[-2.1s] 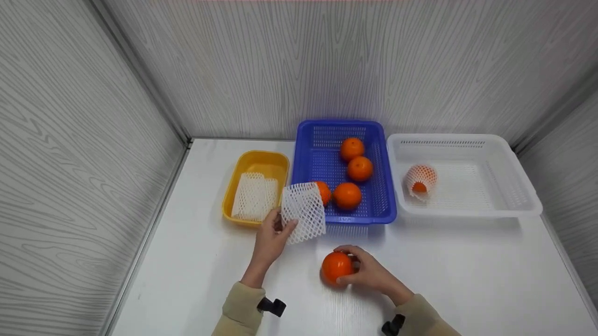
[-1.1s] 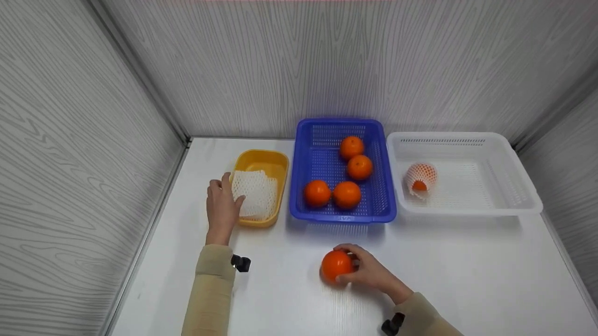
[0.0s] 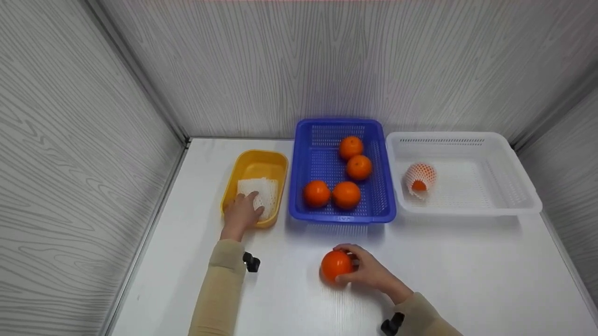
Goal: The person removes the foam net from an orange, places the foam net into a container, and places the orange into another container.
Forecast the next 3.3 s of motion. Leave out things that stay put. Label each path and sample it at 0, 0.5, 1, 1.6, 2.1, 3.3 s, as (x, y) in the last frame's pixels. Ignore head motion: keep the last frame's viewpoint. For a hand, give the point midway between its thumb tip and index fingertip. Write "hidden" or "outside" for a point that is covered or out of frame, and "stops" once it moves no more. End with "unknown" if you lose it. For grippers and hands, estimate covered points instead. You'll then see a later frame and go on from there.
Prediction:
orange: (336, 267) (338, 266) (338, 263) (342, 248) (347, 214) hidden
left hand: (257, 194) (252, 192) (253, 194) (272, 198) (288, 202) unknown
right hand: (331, 259) (332, 256) (332, 254) (337, 239) (343, 207) unknown

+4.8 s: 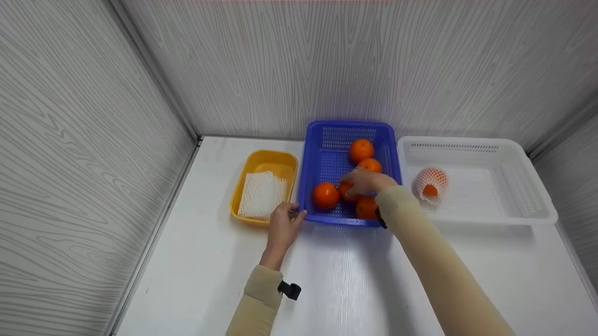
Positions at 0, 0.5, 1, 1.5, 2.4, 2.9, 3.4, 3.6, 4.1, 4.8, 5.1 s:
white foam net: (431, 183) (431, 183) (431, 183) (431, 183) (431, 183) (431, 183) (428, 189) (430, 192) (436, 188) (435, 186) (423, 207)
orange: (431, 184) (431, 184) (431, 184) (431, 184) (431, 184) (431, 184) (430, 190) (430, 191) (436, 186) (433, 184) (421, 203)
left hand: (299, 205) (299, 204) (300, 202) (311, 204) (344, 216) (360, 227) (367, 234) (366, 236) (365, 238) (382, 240) (383, 235)
right hand: (339, 185) (345, 181) (361, 180) (378, 176) (419, 165) (427, 163) (417, 175) (421, 180) (431, 176) (438, 174) (427, 195)

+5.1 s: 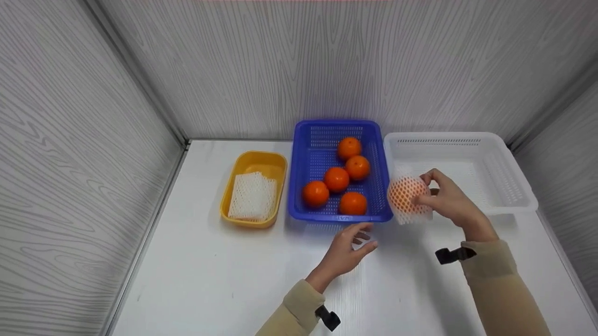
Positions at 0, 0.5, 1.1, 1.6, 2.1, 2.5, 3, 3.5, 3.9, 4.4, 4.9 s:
white foam net: (408, 199) (377, 226) (354, 237) (341, 252) (339, 260) stops
orange: (406, 195) (376, 224) (354, 237) (341, 252) (339, 260) (341, 261) (342, 262) (340, 264) stops
left hand: (372, 230) (359, 223) (343, 232) (332, 247) (327, 254) (330, 252) (335, 250) (334, 251) (333, 251) (330, 245) (331, 250)
right hand: (413, 188) (384, 221) (364, 241) (348, 244) (341, 247) (341, 249) (339, 248) (340, 249) (342, 244) (335, 251) (335, 247)

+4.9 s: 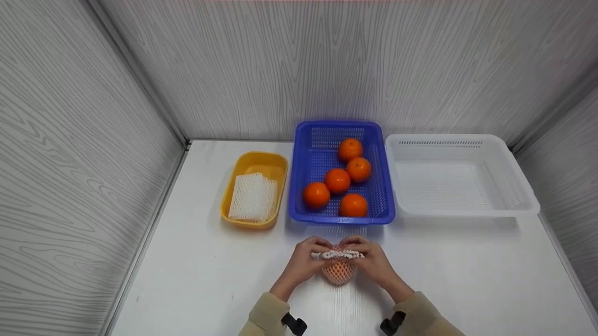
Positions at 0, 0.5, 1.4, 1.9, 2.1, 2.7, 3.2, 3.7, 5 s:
white foam net: (338, 264) (337, 264) (337, 262) (338, 260) (338, 261) (337, 253) (332, 241) (321, 230) (251, 191)
left hand: (332, 252) (325, 248) (329, 249) (325, 249) (323, 247) (326, 247) (321, 236) (308, 225) (236, 182)
right hand: (336, 249) (338, 253) (338, 249) (339, 249) (340, 251) (339, 247) (336, 253) (335, 260) (335, 263)

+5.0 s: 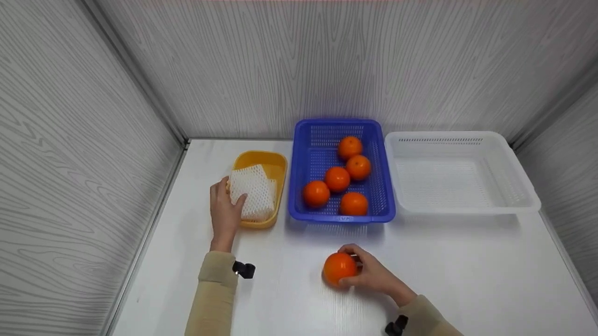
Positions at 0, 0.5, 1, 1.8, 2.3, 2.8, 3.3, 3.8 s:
orange: (339, 270) (340, 269) (339, 268) (346, 252) (349, 229) (351, 197) (353, 170) hidden
left hand: (236, 182) (258, 197) (258, 196) (257, 192) (270, 194) (288, 202) (291, 201) unknown
right hand: (335, 262) (335, 261) (336, 259) (343, 242) (347, 219) (348, 187) (349, 159) unknown

